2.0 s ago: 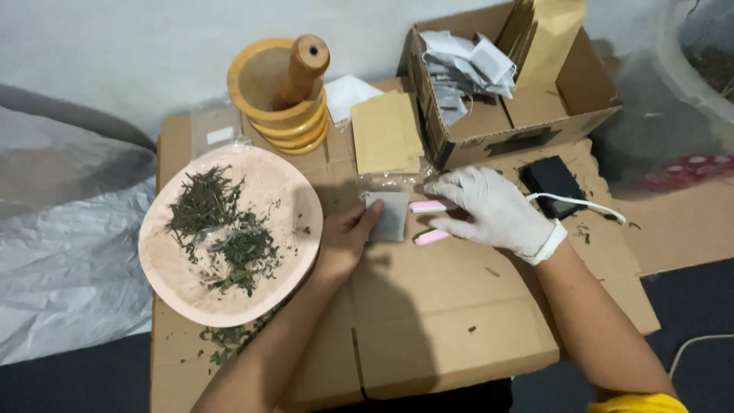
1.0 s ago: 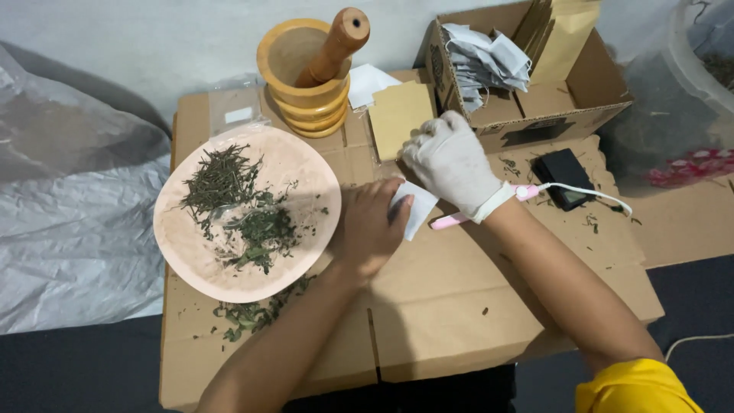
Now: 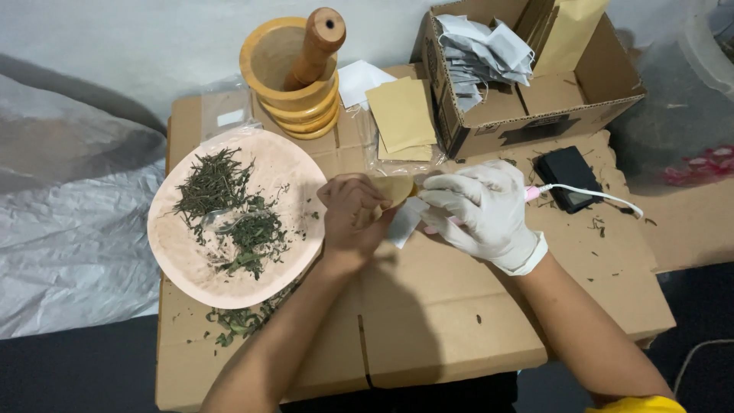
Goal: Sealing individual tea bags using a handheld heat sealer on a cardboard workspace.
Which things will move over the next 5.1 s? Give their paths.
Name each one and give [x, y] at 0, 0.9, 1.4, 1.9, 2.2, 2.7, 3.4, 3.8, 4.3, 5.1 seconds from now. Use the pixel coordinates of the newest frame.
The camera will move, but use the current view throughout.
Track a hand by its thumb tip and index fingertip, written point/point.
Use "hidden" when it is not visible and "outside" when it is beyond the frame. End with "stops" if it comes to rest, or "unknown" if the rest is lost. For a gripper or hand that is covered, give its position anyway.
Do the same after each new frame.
white filled tea bag: [405, 223] [401, 240] [396, 241] [396, 241] [400, 240] [395, 216] [434, 181] [422, 206] [420, 213] [413, 219]
kraft paper pouch: [392, 189] [390, 223] [387, 219] [389, 210] [388, 205] [364, 196] [379, 218] [381, 231] stops
left hand: [394, 205]/[383, 209] [411, 232]/[418, 192] [391, 223]/[405, 188] [385, 216]/[413, 187] [390, 210]/[413, 177] [381, 198]/[370, 163] [391, 229]/[400, 198] [408, 260]/[409, 230] [398, 254]/[401, 217] [392, 249]/[402, 214]
right hand: [427, 211]/[425, 199] [402, 233]/[411, 222] [396, 238]/[406, 224] [404, 219]/[426, 220] [423, 218]/[433, 211] [398, 217]/[406, 186] [468, 167]/[469, 152] [462, 190]/[468, 179] [446, 192]/[452, 181] [430, 198]/[434, 190]

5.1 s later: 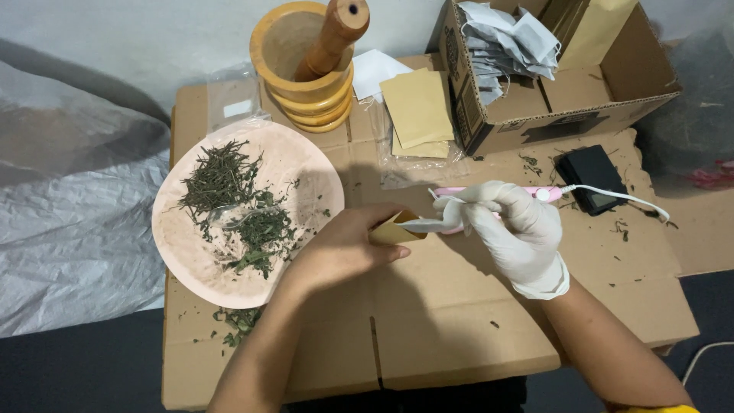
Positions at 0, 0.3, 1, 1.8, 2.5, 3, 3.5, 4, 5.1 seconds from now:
white filled tea bag: [432, 223] [433, 221] [431, 219] [422, 234] [422, 226] [423, 238] hidden hidden hidden
kraft paper pouch: [395, 229] [394, 230] [393, 231] [396, 220] [402, 219] [407, 222] [402, 222] [401, 215] [408, 217]
left hand: [408, 253]/[417, 215] [406, 251]/[414, 214] [403, 249]/[409, 208] [386, 236]/[412, 188] [409, 242]/[411, 188] [395, 217]/[431, 193] [409, 240]/[420, 188] [384, 234]/[398, 179] [387, 231]/[408, 184]
right hand: [451, 201]/[455, 193] [451, 200]/[452, 193] [455, 205]/[452, 199] [433, 255]/[419, 232] [412, 236]/[433, 231] [403, 251]/[441, 234] [404, 243]/[441, 236] [406, 237]/[436, 231] [411, 255]/[433, 230]

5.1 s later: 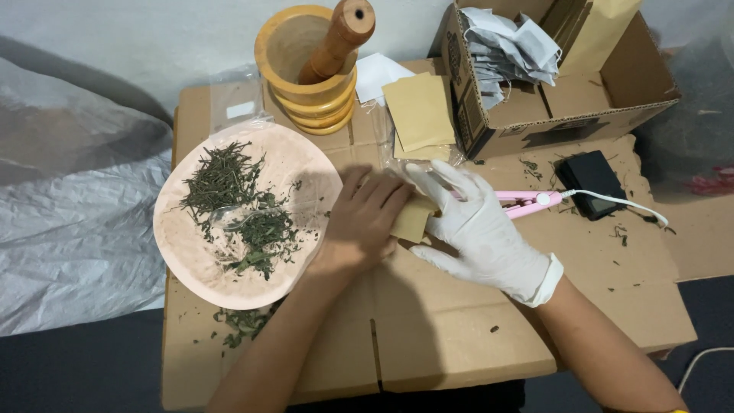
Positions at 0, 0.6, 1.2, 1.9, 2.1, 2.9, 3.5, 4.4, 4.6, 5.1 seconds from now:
kraft paper pouch: [411, 219] [407, 216] [401, 213] [395, 212] [409, 227] [417, 236] [419, 258] [424, 242] [422, 238] [414, 242]
left hand: [389, 233]/[411, 186] [391, 232]/[410, 183] [391, 227]/[409, 184] [393, 224]/[408, 183] [416, 239]/[433, 192] [413, 205]/[414, 208] [401, 211]/[408, 200] [402, 209]/[397, 164] [402, 202]/[401, 179] [397, 203]/[400, 207]
right hand: [414, 257]/[436, 232] [410, 256]/[424, 227] [417, 260]/[411, 221] [416, 250]/[430, 231] [416, 234]/[421, 194] [439, 201]/[438, 187] [432, 219]/[429, 198] [440, 203]/[441, 202] [442, 203]/[441, 201] [427, 217]/[430, 212]

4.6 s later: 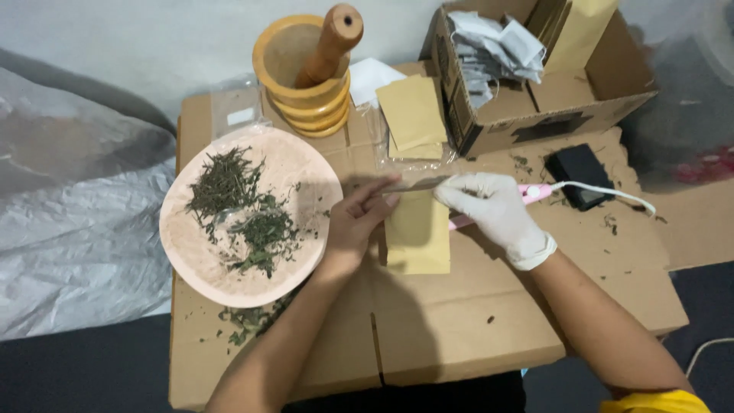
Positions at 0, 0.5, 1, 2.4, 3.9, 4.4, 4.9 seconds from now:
kraft paper pouch: [417, 231] [410, 235] [429, 218] [412, 232] [421, 222] [414, 205] [383, 183]
pink handheld heat sealer: [495, 201] [495, 201] [495, 201] [451, 199] [438, 183] [449, 171] [438, 187]
left hand: [398, 197]/[396, 175] [392, 198]/[396, 201] [415, 226]/[419, 195] [408, 198]/[402, 190] [423, 202]/[417, 205] [428, 220]/[410, 201] [369, 186]/[358, 172]
right hand: [435, 197]/[435, 195] [422, 210]/[424, 205] [439, 186]/[439, 180] [431, 217]/[431, 186] [433, 184]/[436, 188] [442, 170]/[446, 191] [429, 200]/[433, 202]

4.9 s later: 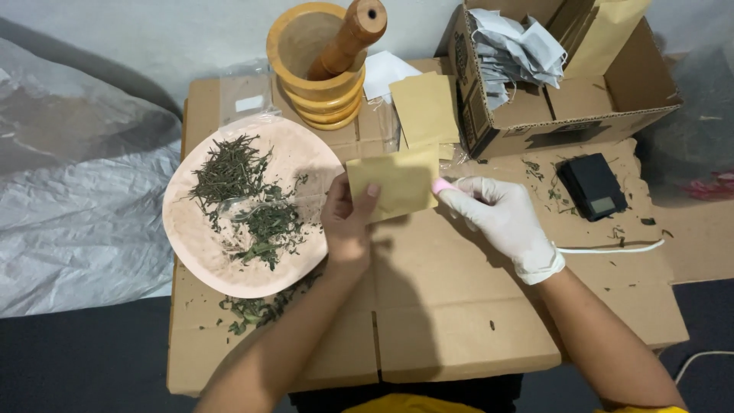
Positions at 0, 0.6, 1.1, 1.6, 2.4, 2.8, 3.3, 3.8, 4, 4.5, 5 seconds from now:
kraft paper pouch: [393, 184] [385, 182] [390, 181] [398, 189] [435, 212] [426, 207] [433, 223] [427, 243] stops
pink handheld heat sealer: [448, 190] [444, 199] [445, 208] [459, 183] [470, 173] [472, 188] [470, 197] [452, 211] stops
left hand: [379, 186]/[369, 170] [424, 210]/[429, 213] [424, 218]/[423, 229] [435, 231]/[433, 244] [433, 223]/[424, 203] [431, 225]/[421, 201] [437, 240]/[432, 212] [426, 220]/[432, 213] [422, 214]/[427, 218] [422, 214]/[427, 213] [420, 227]/[421, 227]
right hand: [438, 202]/[442, 204] [427, 206]/[429, 211] [430, 214]/[436, 219] [450, 189]/[453, 200] [467, 175]/[468, 183] [449, 196]/[457, 176] [436, 198]/[445, 188] [425, 211]/[434, 199] [422, 234]/[423, 191] [426, 231]/[434, 198] [428, 225]/[442, 206]

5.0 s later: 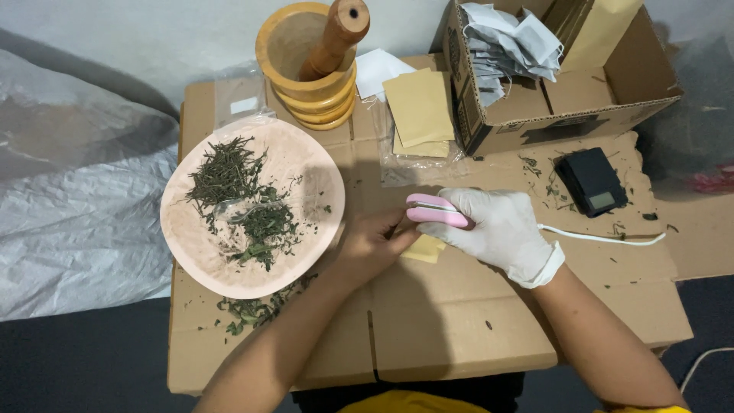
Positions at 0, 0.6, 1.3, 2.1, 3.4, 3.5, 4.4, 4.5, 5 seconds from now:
left hand: [416, 227]/[416, 227] [411, 226]/[417, 224] [414, 220]/[421, 215] [417, 229]/[414, 220] [419, 224]/[428, 184] [424, 230]/[428, 192] [420, 229]/[422, 196] [418, 233]/[418, 199] [417, 237]/[416, 203]
right hand: [422, 225]/[435, 205] [421, 228]/[436, 205] [418, 228]/[436, 202] [426, 237]/[440, 211] [429, 221]/[447, 204] [425, 226]/[443, 207] [434, 239]/[441, 176] [439, 232]/[449, 186] [441, 229]/[462, 214]

